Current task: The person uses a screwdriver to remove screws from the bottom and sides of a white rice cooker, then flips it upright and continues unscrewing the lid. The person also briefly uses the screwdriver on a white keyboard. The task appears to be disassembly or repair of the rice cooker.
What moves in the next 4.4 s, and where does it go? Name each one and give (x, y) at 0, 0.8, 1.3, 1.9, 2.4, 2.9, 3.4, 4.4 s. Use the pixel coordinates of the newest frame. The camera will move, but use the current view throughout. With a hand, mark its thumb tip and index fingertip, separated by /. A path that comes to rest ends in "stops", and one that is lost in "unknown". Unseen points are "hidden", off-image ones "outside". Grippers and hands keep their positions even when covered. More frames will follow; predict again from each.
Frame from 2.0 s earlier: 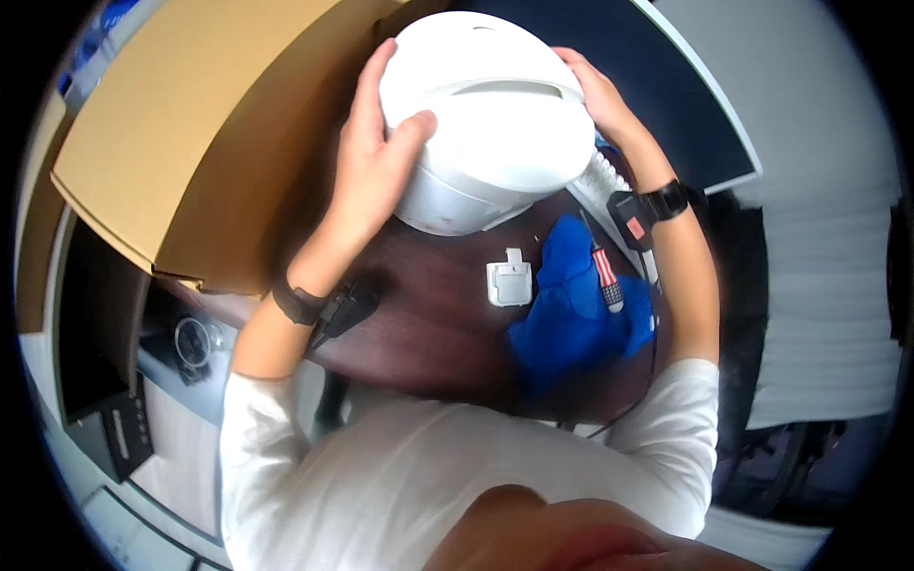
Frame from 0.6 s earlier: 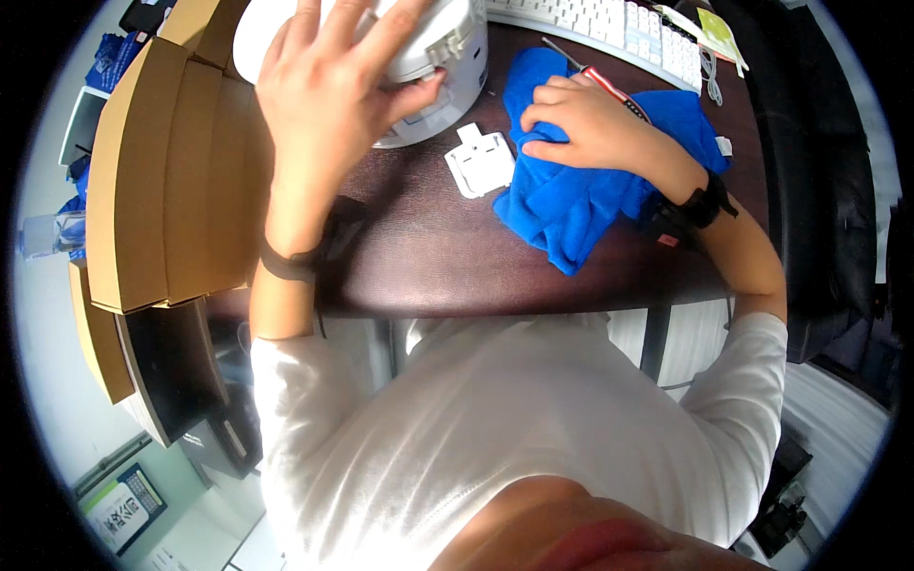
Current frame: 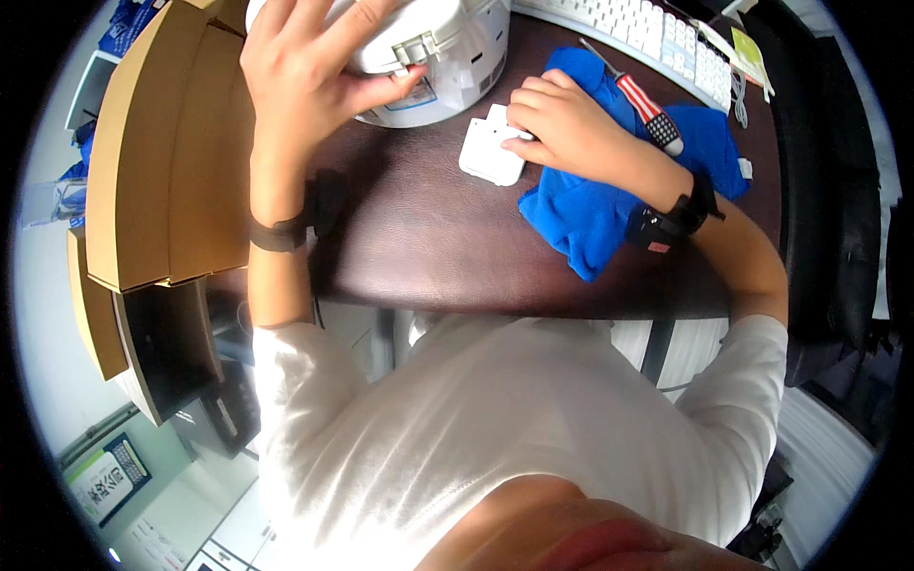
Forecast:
white rice cooker: (407, 50) (386, 25) (385, 22) (389, 27) (390, 24) (404, 35) stops
small white plastic hinge cover: (493, 150) (433, 67) (427, 65) (437, 68) (426, 70) (427, 59) stops
screwdriver with American flag handle: (638, 100) (638, 100) (638, 100) (638, 107) (637, 100) (615, 75) (628, 98) (613, 154)
small metal screw: (525, 90) (525, 90) (525, 90) (525, 90) (525, 90) (525, 90) (521, 99) (510, 120)
left hand: (441, 63)/outside (436, 88)/(383, 14) (440, 72)/(390, 16) (425, 85)/(374, 16) (420, 80)/(378, 15) (420, 114)/(376, 58) (522, 97)/(519, 92) (503, 116)/(523, 110)
right hand: (515, 148)/(516, 126) (450, 84)/(488, 36) (451, 75)/(500, 54) (607, 67)/(624, 67) (524, 93)/(534, 82) (593, 68)/(608, 55) (636, 125)/(659, 121) (636, 180)/(639, 159)

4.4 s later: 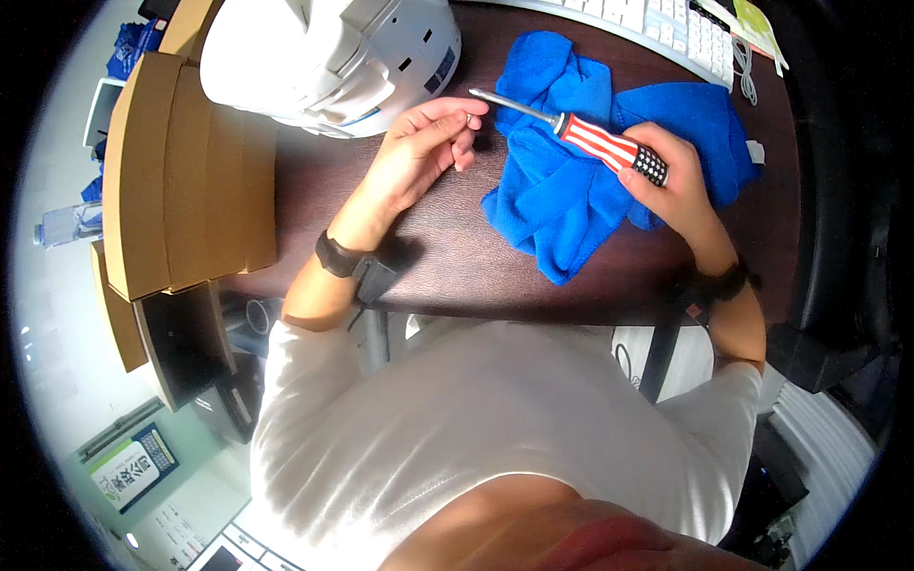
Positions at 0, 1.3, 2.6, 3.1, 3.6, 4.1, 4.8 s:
white rice cooker: (336, 60) (336, 60) (337, 31) (364, 13) (372, 14) (381, 7) (352, 18)
small white plastic hinge cover: (343, 81) (343, 81) (413, 27) (410, 24) (405, 21) (403, 22) (417, 22)
screwdriver with American flag handle: (597, 143) (609, 164) (607, 144) (583, 138) (587, 109) (578, 118) (593, 134)
small metal screw: (468, 117) (469, 117) (457, 39) (432, 35) (436, 22) (443, 20) (431, 26)
left hand: (460, 114)/(484, 105) (462, 118)/(482, 108) (428, 42)/outside (422, 44)/outside (413, 40)/outside (401, 40)/outside (421, 42)/outside
right hand: (617, 171)/(621, 147) (626, 185)/(623, 164) (625, 177)/(617, 160) (606, 171)/(610, 146) (618, 160)/(642, 105) (654, 127)/(627, 177) (629, 207)/(655, 152)

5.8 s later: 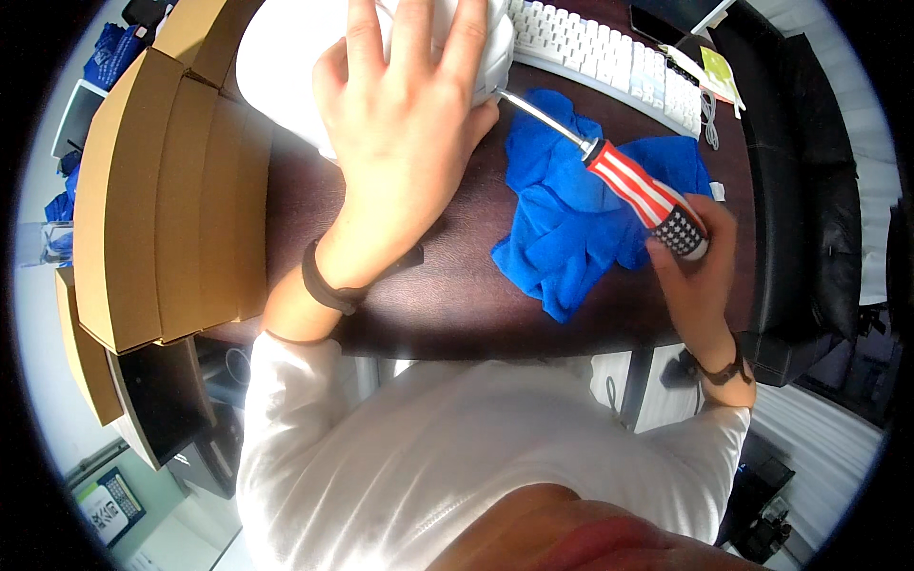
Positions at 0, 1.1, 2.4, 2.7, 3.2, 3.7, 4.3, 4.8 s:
white rice cooker: (371, 64) hidden (370, 60) (370, 61) (388, 49) (389, 53) (390, 46) (398, 46)
small white plastic hinge cover: (491, 71) hidden (482, 74) (482, 75) (463, 66) (455, 66) (468, 63) (458, 58)
screwdriver with American flag handle: (628, 183) (619, 187) (608, 182) (616, 179) (620, 163) (605, 163) (630, 166) (634, 120)
right hand: (675, 220)/(639, 216) (666, 226)/(649, 212) (649, 189)/(618, 198) (609, 216)/(641, 176) (624, 201)/(646, 174) (597, 197)/(619, 172) (639, 189)/(644, 189) (652, 126)/(622, 148)

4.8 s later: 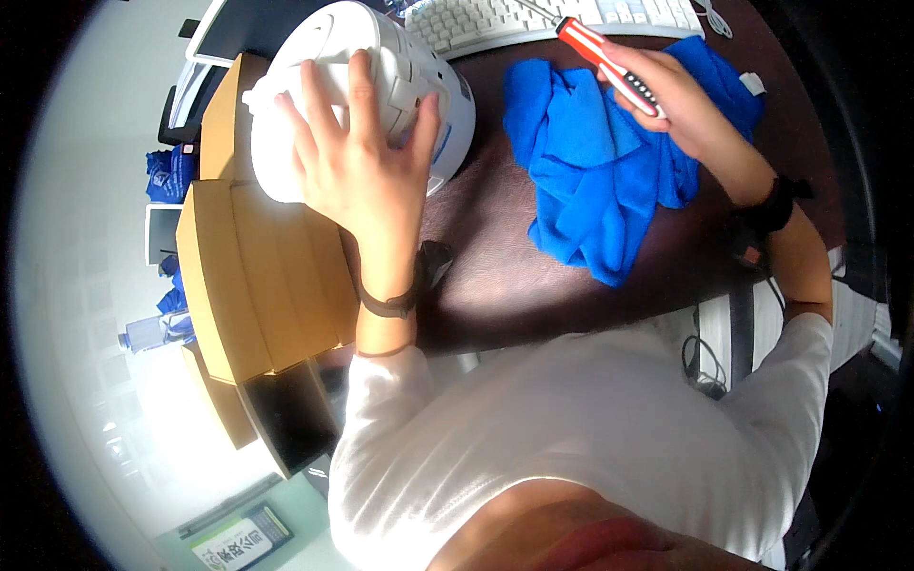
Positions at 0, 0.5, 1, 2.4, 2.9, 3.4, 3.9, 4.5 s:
white rice cooker: (364, 103) (370, 105) (369, 107) (358, 131) (346, 130) (345, 128) (370, 112) (329, 147)
small white plastic hinge cover: (403, 91) (382, 112) (377, 121) (345, 204) (324, 211) (318, 214) (320, 201) hidden
screwdriver with American flag handle: (594, 53) (585, 83) stops
left hand: (422, 97)/(367, 50) (412, 108)/(365, 61) (405, 120)/(351, 71) (347, 209)/(263, 178) (232, 144)/(232, 137) (260, 45)/(281, 78) (322, 32)/(310, 47) (290, 77)/(291, 73)
right hand: (612, 50)/(603, 86) (599, 76)/(595, 109) (600, 73)/(592, 108) (606, 70)/(599, 104) stops

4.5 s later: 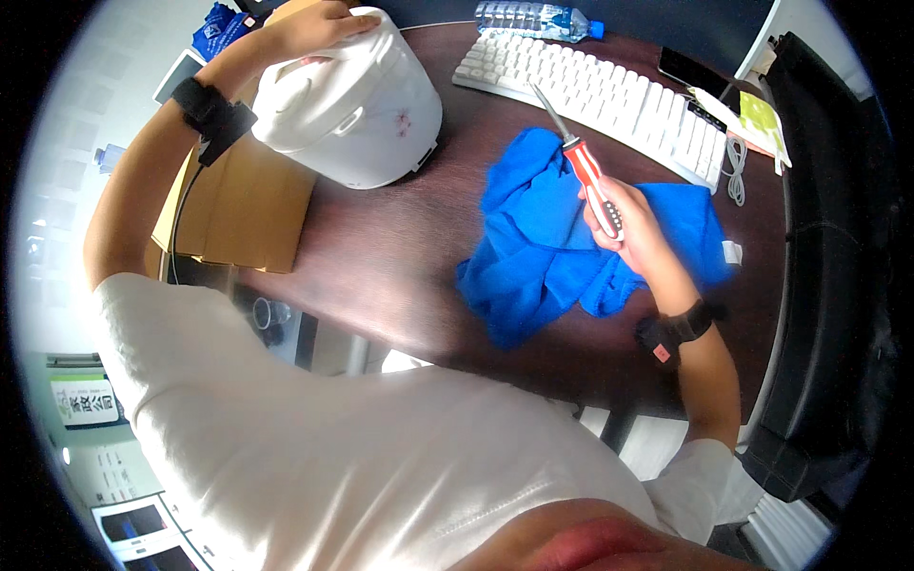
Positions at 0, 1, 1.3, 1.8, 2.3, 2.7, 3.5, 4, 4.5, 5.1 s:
screwdriver with American flag handle: (587, 173) (595, 171) (593, 170) (585, 171) (582, 166) (587, 169) (596, 171) (603, 171) (610, 172) (632, 175)
left hand: (360, 27)/(364, 23) (341, 17)/(345, 25) (374, 14)/(367, 22) (375, 47)/(350, 45) (364, 38)/(397, 25) (276, 77)/(252, 39) (262, 105)/(260, 79) (340, 140)/(289, 94) (399, 126)/(348, 69) (421, 101)/(374, 53)
right hand: (603, 176)/(582, 199) (612, 175)/(587, 196) (609, 174)/(586, 195) (602, 176)/(579, 199) (599, 172)/(577, 194) (605, 174)/(583, 195) (612, 173)/(589, 195) (617, 174)/(593, 194) (625, 175)/(601, 194) (643, 173)/(618, 190)

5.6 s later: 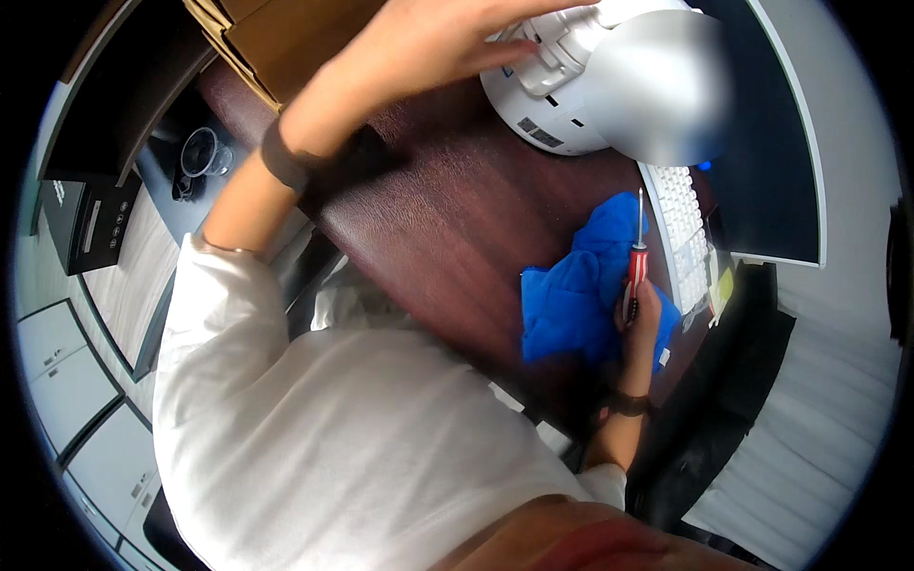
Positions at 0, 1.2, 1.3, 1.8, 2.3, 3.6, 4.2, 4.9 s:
white rice cooker: (593, 79) (633, 107) (637, 111) (624, 117) (641, 120) (652, 110) (652, 108) (657, 113)
small white plastic hinge cover: (551, 64) (628, 126) (627, 130) (660, 170) (653, 169) stops
screwdriver with American flag handle: (637, 270) (636, 281) (636, 282) (632, 305) (629, 292) (630, 299) (643, 295) (626, 284)
left hand: (526, 34)/outside (619, 123)/(653, 53) (619, 132)/(650, 58) (650, 171)/(691, 125) (623, 167)/(678, 120) (627, 167)/(665, 115) stops
right hand: (645, 278)/(625, 286) (645, 287)/(623, 286) (643, 286)/(622, 285) (629, 327)/(625, 309) (626, 319)/(617, 308) (650, 310)/(610, 315) (658, 337)/(659, 313) (669, 328)/(633, 308)

